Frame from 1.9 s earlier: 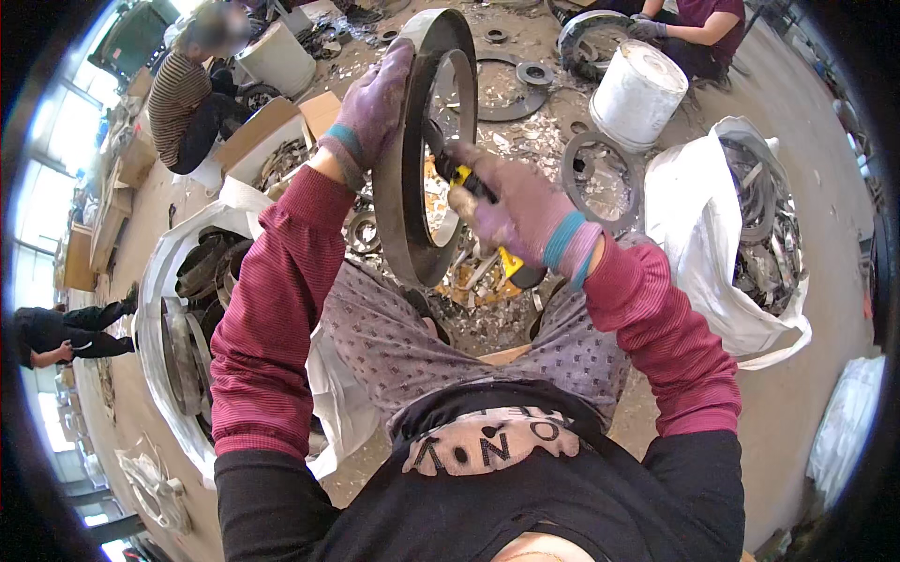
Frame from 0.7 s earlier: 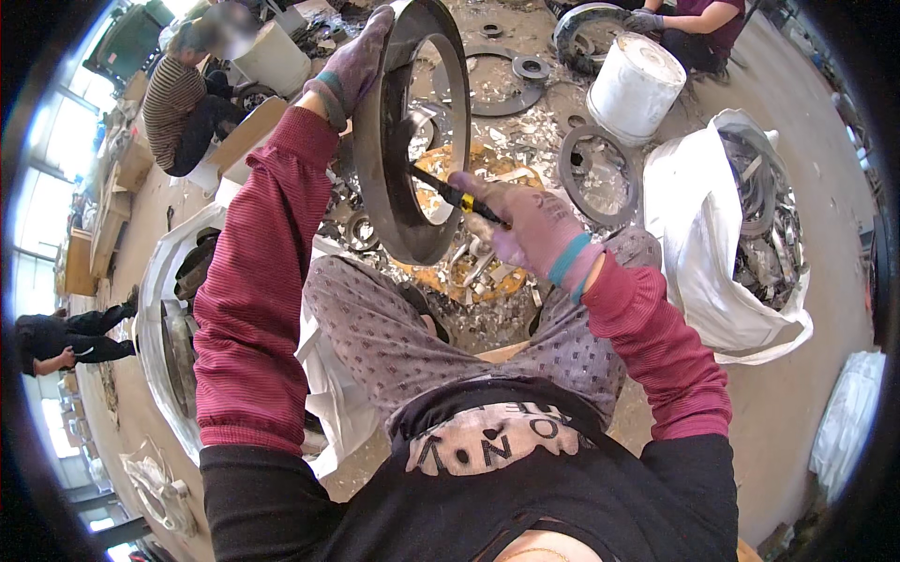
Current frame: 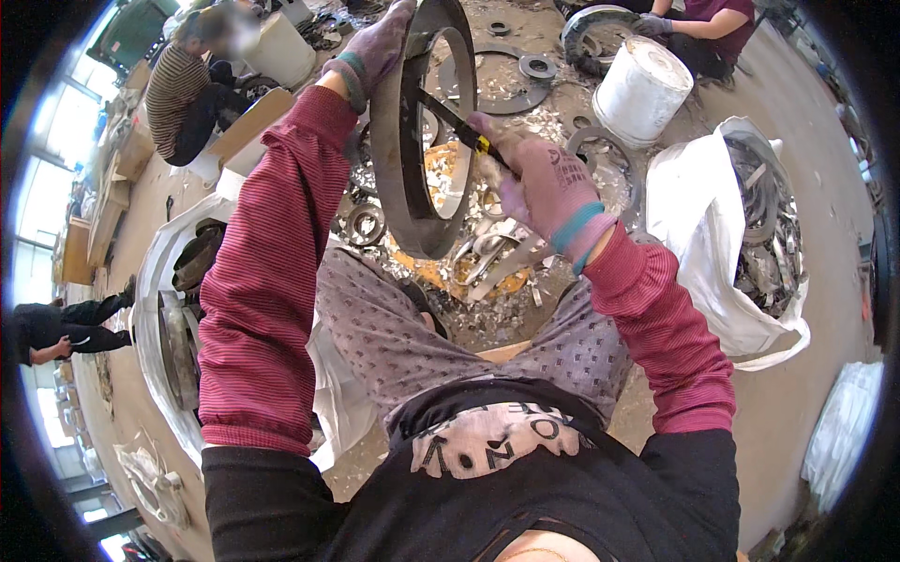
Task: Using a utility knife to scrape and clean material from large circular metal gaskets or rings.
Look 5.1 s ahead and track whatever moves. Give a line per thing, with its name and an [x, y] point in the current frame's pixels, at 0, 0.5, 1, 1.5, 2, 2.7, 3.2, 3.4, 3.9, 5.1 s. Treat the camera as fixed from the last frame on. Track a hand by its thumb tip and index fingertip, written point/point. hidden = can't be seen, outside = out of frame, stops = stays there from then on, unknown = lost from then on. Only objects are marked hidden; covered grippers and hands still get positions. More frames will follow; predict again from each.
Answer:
large dark metal ring: [423, 119] [430, 120] [430, 121] [430, 123] [429, 123] [434, 123] [428, 124] [442, 117] [458, 109] [434, 108]
yellow and black utility knife: [488, 149] [502, 141] [505, 129] [504, 127] [501, 131] [512, 137] [477, 146] [491, 148] [486, 238] [502, 159]
right hand: [500, 169]/[477, 117] [507, 153]/[495, 105] [506, 144]/[497, 101] [506, 145]/[494, 108] [505, 148]/[491, 112] [525, 157]/[500, 114] [495, 171]/[467, 125] [507, 173]/[483, 128] [499, 253]/[482, 225] [524, 181]/[496, 131]

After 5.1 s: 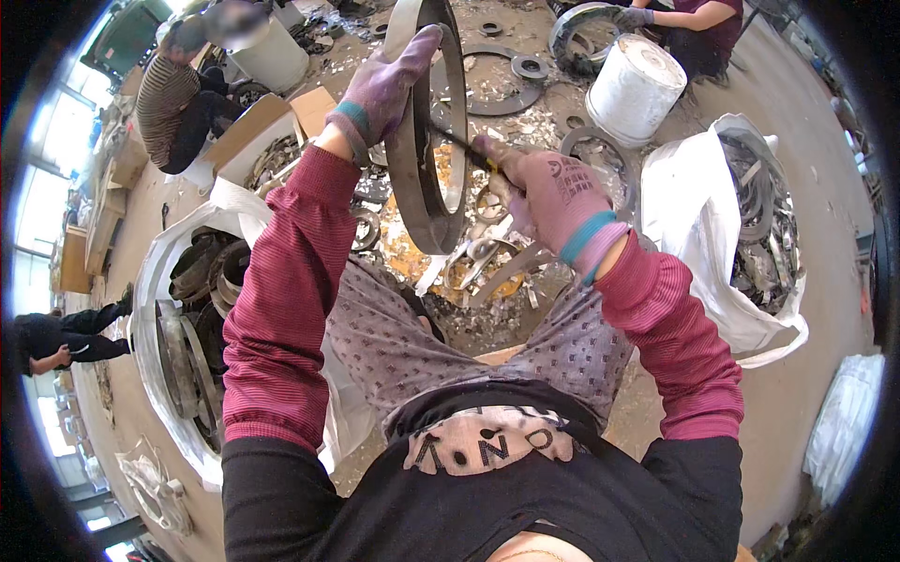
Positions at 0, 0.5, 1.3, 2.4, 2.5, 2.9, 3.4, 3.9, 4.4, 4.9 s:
yellow and black utility knife: [494, 166] [501, 159] [489, 169] [506, 169] [503, 180] [505, 186] [486, 186] [494, 203] [490, 188] [499, 177]
left hand: [429, 69]/[436, 35] [436, 48]/[428, 53] [438, 40]/[432, 57] [448, 46]/[434, 56] [442, 46]/[431, 51] [430, 45]/[431, 42] [443, 51]/[444, 40] [443, 64]/[435, 43] [436, 36]/[431, 58] [420, 69]/[434, 30]
right hand: [516, 187]/[487, 137] [524, 182]/[495, 137] [483, 164]/[518, 188] [528, 184]/[501, 137] [527, 192]/[494, 139] [534, 215]/[499, 152] [495, 196]/[481, 155] [513, 219]/[485, 176] [508, 201]/[488, 173] [524, 194]/[503, 161]

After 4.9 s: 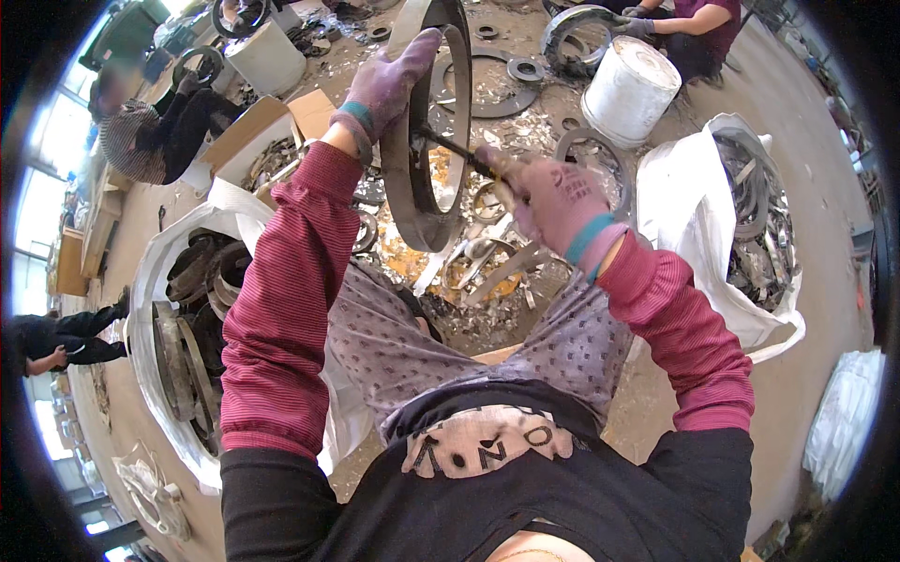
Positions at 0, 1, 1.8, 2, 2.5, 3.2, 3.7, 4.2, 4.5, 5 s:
large dark metal ring: [426, 115] [422, 117] [422, 118] [426, 117] [422, 117] [421, 119] [414, 118] [402, 116] stops
yellow and black utility knife: [495, 174] [489, 180] [476, 233] [482, 235] [485, 236] [484, 238] [480, 255] [503, 262] [499, 232] [471, 225]
left hand: [416, 68]/[429, 29] [408, 68]/[427, 37] [404, 66]/[429, 33] [398, 73]/[410, 40] [414, 65]/[431, 37] [415, 47]/[409, 53] [390, 86]/[379, 56] [379, 133]/[374, 123] [380, 117]/[378, 112] [394, 109]/[389, 109]
right hand: [519, 191]/[498, 158] [500, 207]/[482, 161] [496, 237]/[468, 215] [490, 241]/[460, 214] [506, 250]/[476, 213] [496, 249]/[476, 225] [502, 263]/[471, 240] [522, 278]/[505, 255] [492, 247]/[491, 231] [452, 237]/[469, 220]

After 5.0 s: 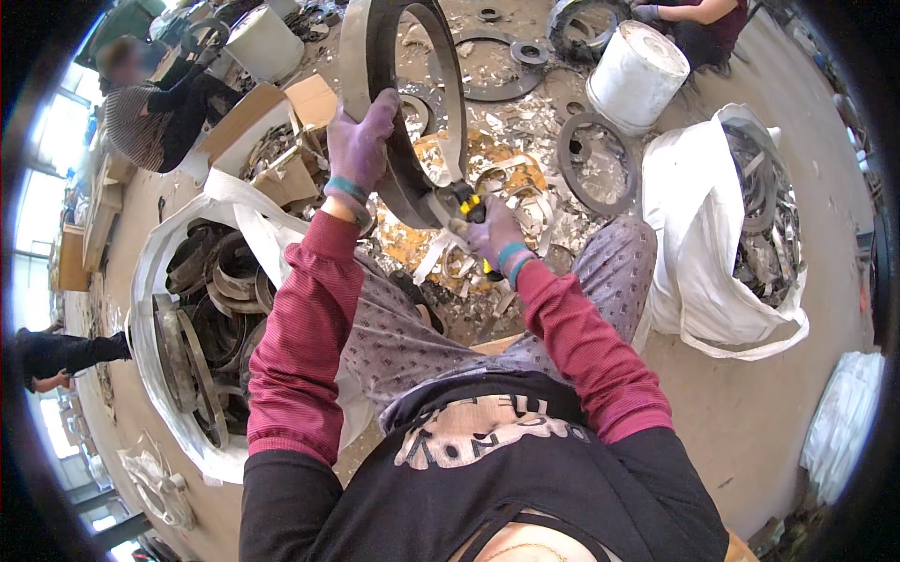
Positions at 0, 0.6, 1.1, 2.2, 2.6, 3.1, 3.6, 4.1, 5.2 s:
large dark metal ring: [404, 104] [418, 93] [390, 101] [401, 103] [389, 102] stops
yellow and black utility knife: [475, 212] [487, 202] [463, 207] [481, 205] [503, 195] [472, 72] [468, 90] [466, 146] [465, 176]
thin silvery strip: [450, 221] [473, 218] [449, 218] [464, 219] [476, 207] hidden hidden hidden hidden
left hand: [395, 93]/[390, 93] [395, 56]/[393, 60] [346, 49]/[364, 39] [391, 21]/[406, 21] [363, 22]/[384, 15] [381, 13]/[398, 7] [377, 19]/[395, 11] [381, 13]/[400, 13] [366, 32]/[389, 11]
right hand: [456, 225]/[473, 207] [472, 204]/[479, 200] [453, 216]/[466, 206] [473, 206]/[478, 202] [496, 202]/[505, 196] [458, 80]/[446, 52] [466, 109]/[455, 91] [476, 146]/[462, 128] [484, 191]/[446, 170]

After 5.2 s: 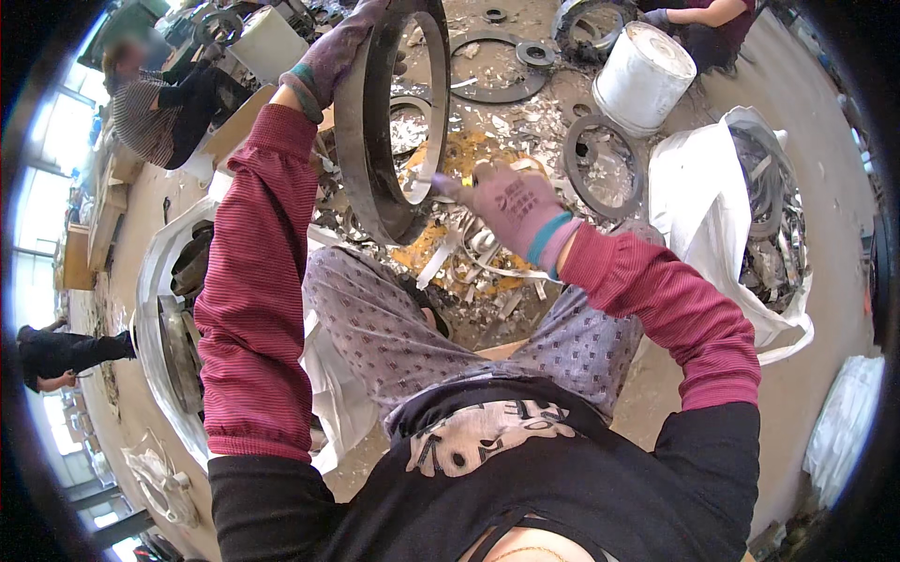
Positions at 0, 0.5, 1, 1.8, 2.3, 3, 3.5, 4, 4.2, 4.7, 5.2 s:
large dark metal ring: [394, 110] [393, 111] [384, 111] [396, 117] [400, 110] [402, 108] [406, 108] [405, 108] [408, 106] [406, 106] [407, 93]
yellow and black utility knife: [467, 183] [471, 180] [463, 183] [470, 183] [471, 192] [477, 185] [488, 196] [473, 199] [481, 213] [476, 215] [481, 195]
left hand: [365, 37]/[388, 16] [371, 27]/[389, 15] [340, 104]/[344, 65] [366, 45]/[382, 57] [383, 35]/[396, 40] [399, 31]/[408, 34] [402, 29]/[412, 30] [401, 39]/[407, 27] [400, 38]/[407, 24] [383, 37]/[388, 21] [404, 109]/[392, 97]
right hand: [487, 198]/[448, 177] [493, 206]/[451, 184] [492, 203]/[441, 178] [494, 197]/[442, 173] [494, 206]/[445, 173] [509, 200]/[456, 170] [513, 211]/[462, 189] [502, 212]/[448, 190] [505, 225]/[456, 205] [500, 229]/[455, 202] [504, 214]/[457, 183]

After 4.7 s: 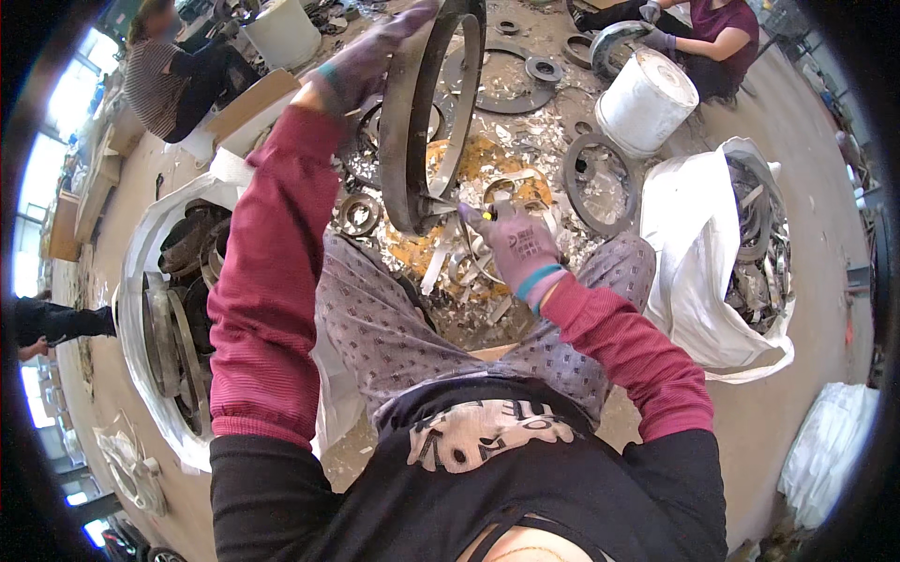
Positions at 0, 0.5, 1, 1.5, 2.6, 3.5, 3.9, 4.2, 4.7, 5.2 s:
yellow and black utility knife: [487, 215] [494, 196] [489, 199] [496, 188] [498, 182] [494, 217] stops
left hand: [422, 32]/[424, 17] [436, 103]/[421, 90] [423, 50]/[430, 58] [452, 47]/[454, 47] [445, 50]/[450, 39] [443, 51]/[457, 39] [453, 45]/[459, 37] [453, 33]/[457, 33] [444, 43]/[455, 36] [444, 48]/[453, 36]
right hand: [508, 230]/[468, 200] [513, 216]/[472, 181] [504, 224]/[465, 186] [484, 206]/[498, 185] [520, 212]/[471, 179] [516, 234]/[474, 206] [504, 225]/[470, 201] [510, 220]/[471, 192] [508, 233]/[468, 191] [512, 230]/[472, 201]

